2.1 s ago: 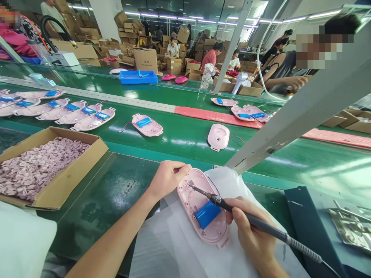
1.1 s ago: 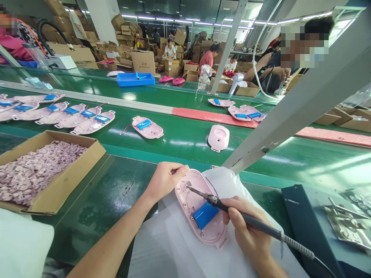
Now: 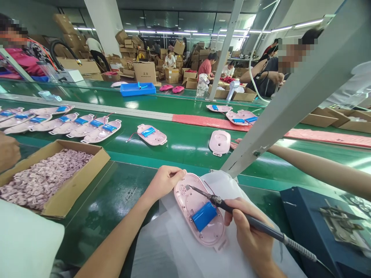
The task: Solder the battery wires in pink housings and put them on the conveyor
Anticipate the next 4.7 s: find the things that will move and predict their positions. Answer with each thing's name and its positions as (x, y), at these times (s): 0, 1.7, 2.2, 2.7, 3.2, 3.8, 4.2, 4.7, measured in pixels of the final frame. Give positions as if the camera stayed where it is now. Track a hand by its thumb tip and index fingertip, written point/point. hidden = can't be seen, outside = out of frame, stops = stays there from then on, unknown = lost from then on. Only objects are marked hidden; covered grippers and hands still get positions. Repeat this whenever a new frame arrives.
black soldering iron: (242, 215) (265, 220) (286, 230) (245, 215) (233, 210) stops
pink housing with blue battery: (199, 211) (214, 142) stops
pink housing with blue battery: (152, 135) hidden (191, 215) (200, 211) (195, 207) stops
right hand: (234, 207)/(223, 202) (260, 216)/(242, 204) (284, 224)/(255, 207) (230, 204)/(219, 203) (226, 203)/(218, 201) stops

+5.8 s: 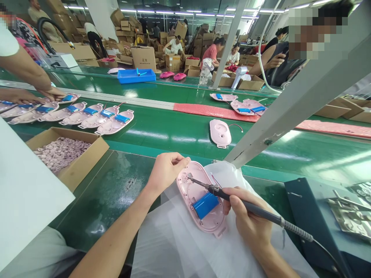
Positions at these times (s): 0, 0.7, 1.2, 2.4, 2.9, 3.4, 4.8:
black soldering iron: (240, 202) (248, 199) (296, 213) (271, 205) (273, 209) (272, 202) (235, 202)
pink housing with blue battery: (201, 198) (201, 199) (189, 123) (219, 133) stops
pink housing with blue battery: (115, 122) (115, 122) (115, 122) hidden (129, 112) (205, 217) (196, 200)
left hand: (191, 159)/(188, 169) (190, 164)/(186, 170) (169, 122)/(170, 126) unknown
right hand: (230, 193)/(221, 193) (240, 192)/(228, 189) (293, 203)/(261, 191) (267, 203)/(249, 191) (273, 206)/(245, 190) (280, 202)/(253, 187) (230, 195)/(219, 194)

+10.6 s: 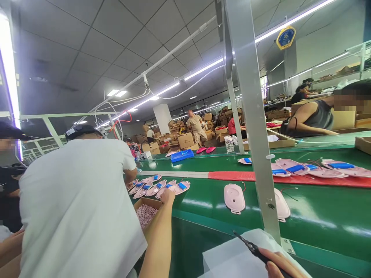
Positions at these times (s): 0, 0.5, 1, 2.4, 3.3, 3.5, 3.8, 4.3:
pink housing with blue battery: (179, 188) (189, 189) (246, 272) (230, 255) stops
left hand: (176, 191)/(172, 191) (182, 181)/(180, 184) (225, 230)/(220, 234) (223, 229)/(219, 239) stops

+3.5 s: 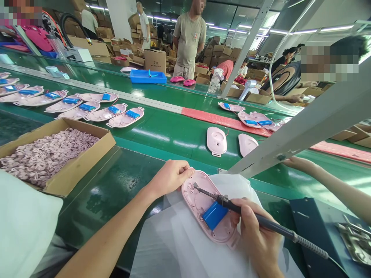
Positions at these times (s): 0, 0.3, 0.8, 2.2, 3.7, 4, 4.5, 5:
black soldering iron: (247, 213) (247, 212) (246, 212) (273, 205) (258, 207) (260, 207) (259, 207) (255, 215)
pink housing with blue battery: (210, 208) (210, 208) (210, 208) (186, 169) (212, 140) stops
pink housing with blue battery: (126, 117) (126, 117) (126, 117) (126, 117) (129, 114) (165, 127) (210, 207) (206, 204)
left hand: (195, 170)/(186, 180) (195, 170)/(186, 180) (195, 171)/(187, 180) (171, 146)/(165, 153) (121, 108)/(115, 110) (138, 107)/(139, 117) (193, 165)/(182, 172) (195, 167)/(180, 173)
right hand: (241, 204)/(230, 204) (239, 203)/(229, 204) (240, 203)/(229, 204) (282, 199)/(250, 191) (266, 200)/(236, 194) (268, 202)/(240, 194) (266, 202)/(244, 196) (247, 210)/(237, 202)

